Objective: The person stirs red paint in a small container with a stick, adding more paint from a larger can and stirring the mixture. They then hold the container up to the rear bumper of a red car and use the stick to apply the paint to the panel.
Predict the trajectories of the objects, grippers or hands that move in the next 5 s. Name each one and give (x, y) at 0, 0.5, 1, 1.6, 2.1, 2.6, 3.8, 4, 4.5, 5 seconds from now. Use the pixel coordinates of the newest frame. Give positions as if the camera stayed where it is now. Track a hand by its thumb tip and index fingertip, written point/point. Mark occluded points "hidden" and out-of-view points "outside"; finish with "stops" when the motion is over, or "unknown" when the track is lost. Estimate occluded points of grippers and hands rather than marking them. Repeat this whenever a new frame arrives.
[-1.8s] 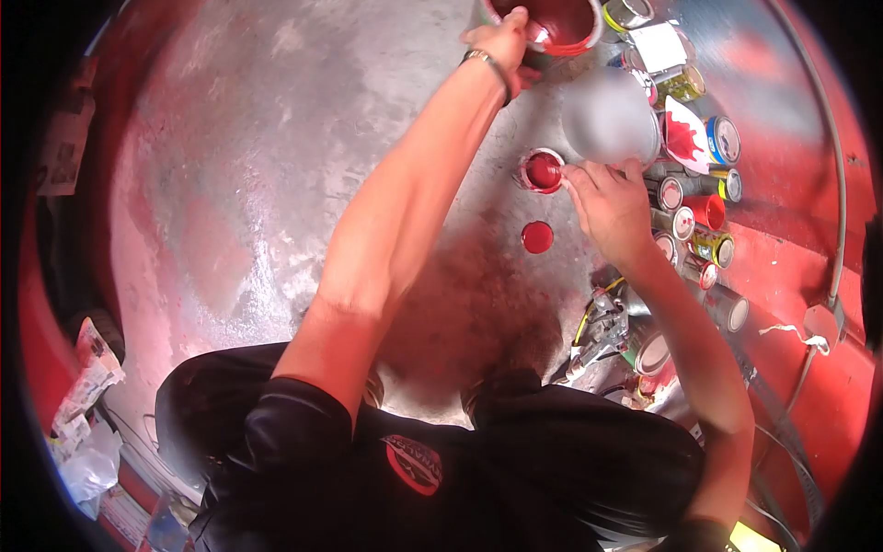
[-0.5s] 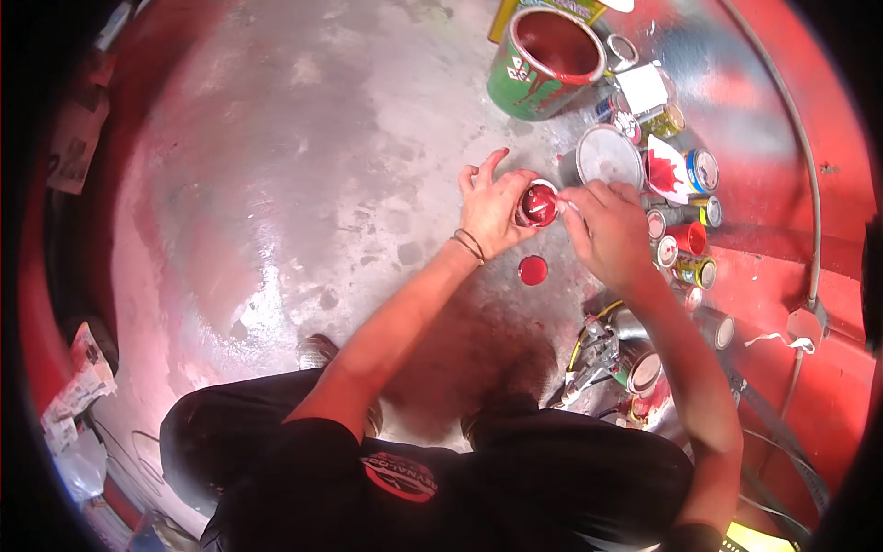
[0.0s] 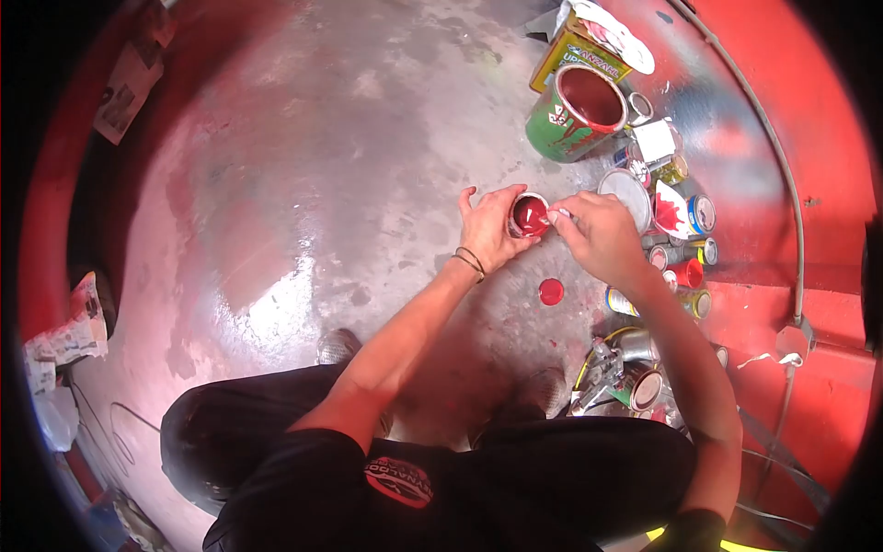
small tin of red paint: (528, 217) (514, 205) (516, 210) (511, 152) (516, 150) (478, 135) hidden hidden hidden hidden
red-coated stirring stick: (550, 215) (528, 211) (539, 207) (573, 150) (590, 141) (500, 94) hidden hidden hidden hidden
left hand: (536, 244)/(523, 189) (524, 232)/(510, 169) (523, 233)/(505, 179) (538, 178)/(499, 123) (540, 180)/(504, 122) (508, 179)/(473, 102) unknown
right hand: (558, 214)/(555, 207) (547, 213)/(542, 201) (557, 208)/(553, 200) (634, 158)/(618, 152) (647, 153)/(629, 149) (534, 65)/(535, 63) unknown

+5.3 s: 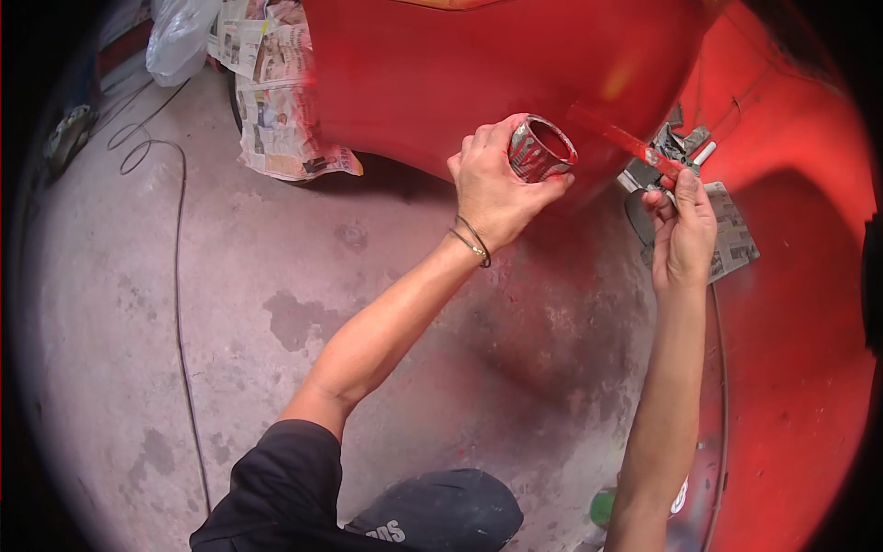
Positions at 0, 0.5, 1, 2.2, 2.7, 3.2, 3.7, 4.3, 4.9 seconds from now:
small tin of red paint: (541, 149) (499, 254) (442, 218) (395, 209) (410, 216) (449, 184) (463, 171) (495, 187) (500, 227)
red-coated stirring stick: (628, 142) (534, 275) (465, 203) (427, 211) (456, 220) (514, 162) (536, 157) (547, 190) (494, 208)
left hand: (563, 183)/(527, 124) (516, 283)/(493, 225) (466, 242)/(427, 187) (412, 234)/(384, 182) (430, 242)/(401, 192) (473, 212)/(435, 162) (491, 197)/(449, 152) (512, 221)/(499, 174) (497, 278)/(524, 223)
right hand: (688, 173)/(667, 167) (562, 297)/(554, 278) (498, 202)/(493, 184) (452, 199)/(453, 196) (497, 217)/(489, 222) (572, 172)/(562, 170) (596, 172)/(583, 170) (591, 194)/(588, 198) (495, 226)/(491, 206)

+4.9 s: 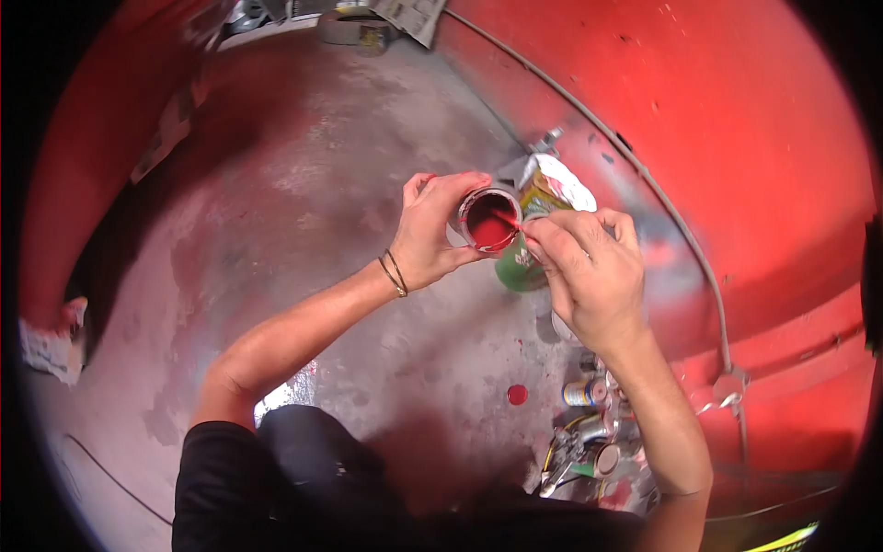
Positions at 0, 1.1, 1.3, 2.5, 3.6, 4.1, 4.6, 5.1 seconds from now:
small tin of red paint: (490, 221) (493, 344) (491, 345) hidden (484, 338) stops
red-coated stirring stick: (513, 222) (516, 345) (516, 347) hidden (514, 335) (514, 336) (518, 333) (523, 332)
red plastic cup: hidden (607, 349) (607, 349) (587, 354) (499, 293) (464, 338) stops
left hand: (488, 258)/(482, 184) (499, 368)/(488, 326) (494, 367)/(485, 326) (584, 360)/(593, 342) (514, 313)/(512, 281) (474, 346)/(474, 324) (477, 344)/(478, 323) (478, 344)/(483, 325)
right hand: (536, 247)/(529, 232) (523, 346)/(521, 343) (521, 348)/(520, 345) (524, 335)/(528, 328) (518, 336)/(516, 332) (520, 337)/(518, 331) stops

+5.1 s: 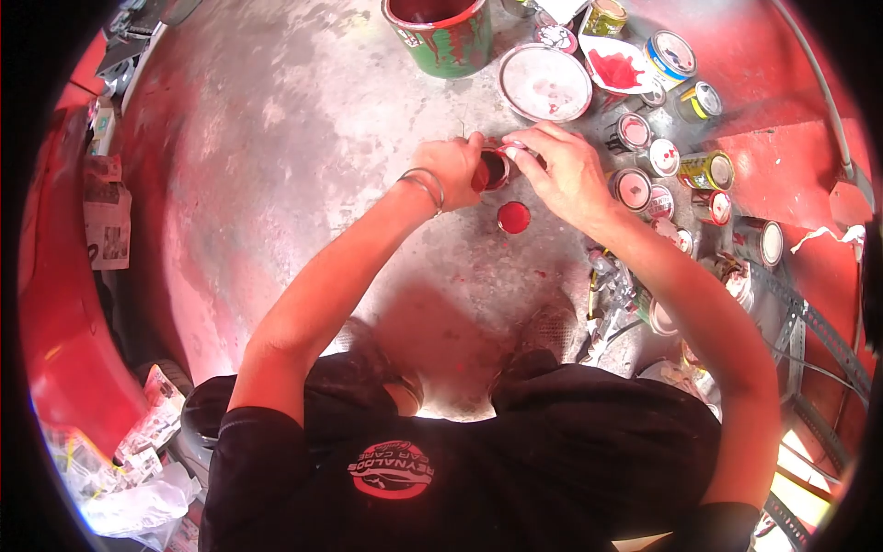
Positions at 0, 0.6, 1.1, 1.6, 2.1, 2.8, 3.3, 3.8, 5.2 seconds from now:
small tin of red paint: (493, 168) (493, 168) (493, 168) (493, 168) (493, 168) (493, 168) (493, 168) (476, 171) (421, 174)
red-coated stirring stick: (508, 149) (498, 157) (504, 162) hidden hidden hidden (494, 156) (468, 161) (418, 166)
red plastic cup: (476, 174) (462, 180) (449, 93) (697, 108) (685, 133) stops
left hand: (471, 187)/(468, 153) (461, 196)/(463, 155) (487, 120)/(455, 56) (706, 130)/(716, 87) (682, 150)/(705, 108) (696, 144)/(713, 107) (476, 201)/(458, 155) (487, 193)/(461, 154) (434, 199)/(403, 159)
right hand: (515, 155)/(512, 145) (510, 164)/(504, 154) (517, 173)/(510, 166) (503, 177)/(490, 159) (537, 150)/(523, 149) (504, 157)/(499, 147) (509, 153)/(505, 148) (483, 164)/(476, 154) (429, 164)/(429, 153)

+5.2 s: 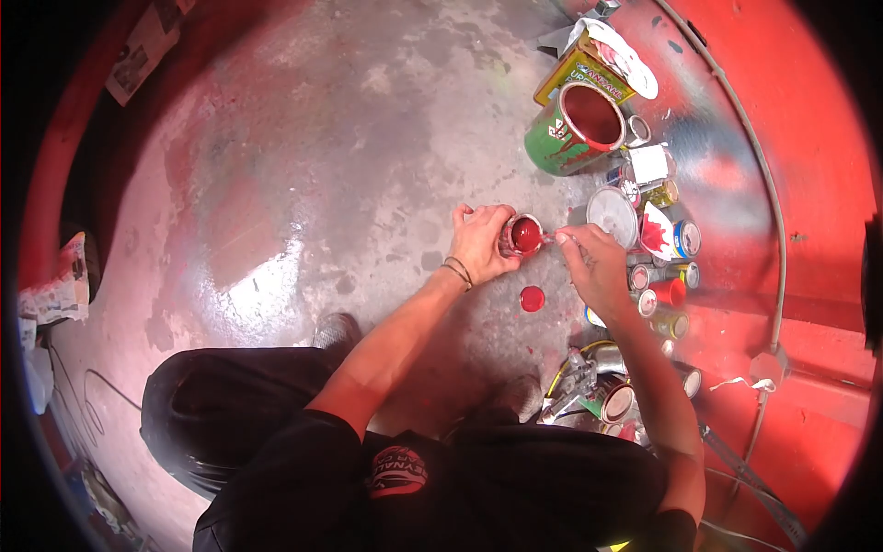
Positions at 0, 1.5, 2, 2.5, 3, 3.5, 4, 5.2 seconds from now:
large green paint can: (573, 130) (573, 130) (580, 130) (552, 162) (558, 171) (574, 179) (591, 194) (581, 205)
red-coated stirring stick: (549, 237) (552, 248) (547, 254) (560, 256) (566, 261) stops
left hand: (514, 259)/(513, 217) (531, 235)/(509, 180) (572, 128)/(568, 131) (525, 195)/(500, 140) (523, 213)/(507, 154) (531, 208)/(524, 151) (549, 202)/(535, 148) (543, 211)/(530, 165)
right hand: (561, 243)/(561, 234) (557, 252)/(556, 244) (554, 267)/(548, 256) (581, 264)/(578, 256) (592, 271)/(587, 261) stops

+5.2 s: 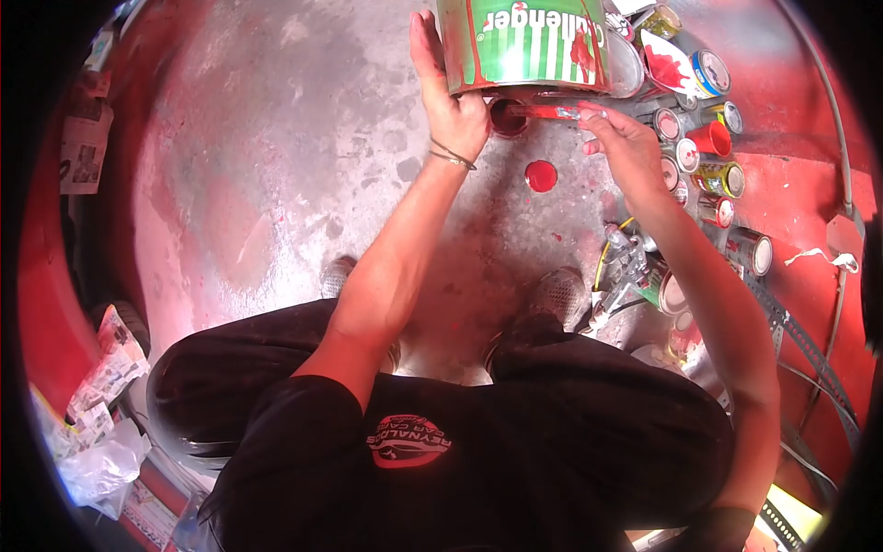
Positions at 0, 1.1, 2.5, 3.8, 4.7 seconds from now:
large green paint can: (521, 36) (512, 49) (497, 28) (504, 41) (463, 37)
red-coated stirring stick: (552, 112) (547, 123) (537, 121) (536, 121) (530, 112)
left hand: (474, 61)/(415, 16) (475, 85)/(426, 46) (462, 79)/(414, 36) (471, 82)/(423, 44) (441, 86)/(390, 53)
right hand: (586, 115)/(580, 105) (591, 132)/(585, 122) (578, 138)/(575, 126) (577, 138)/(575, 126) (565, 123)/(563, 114)

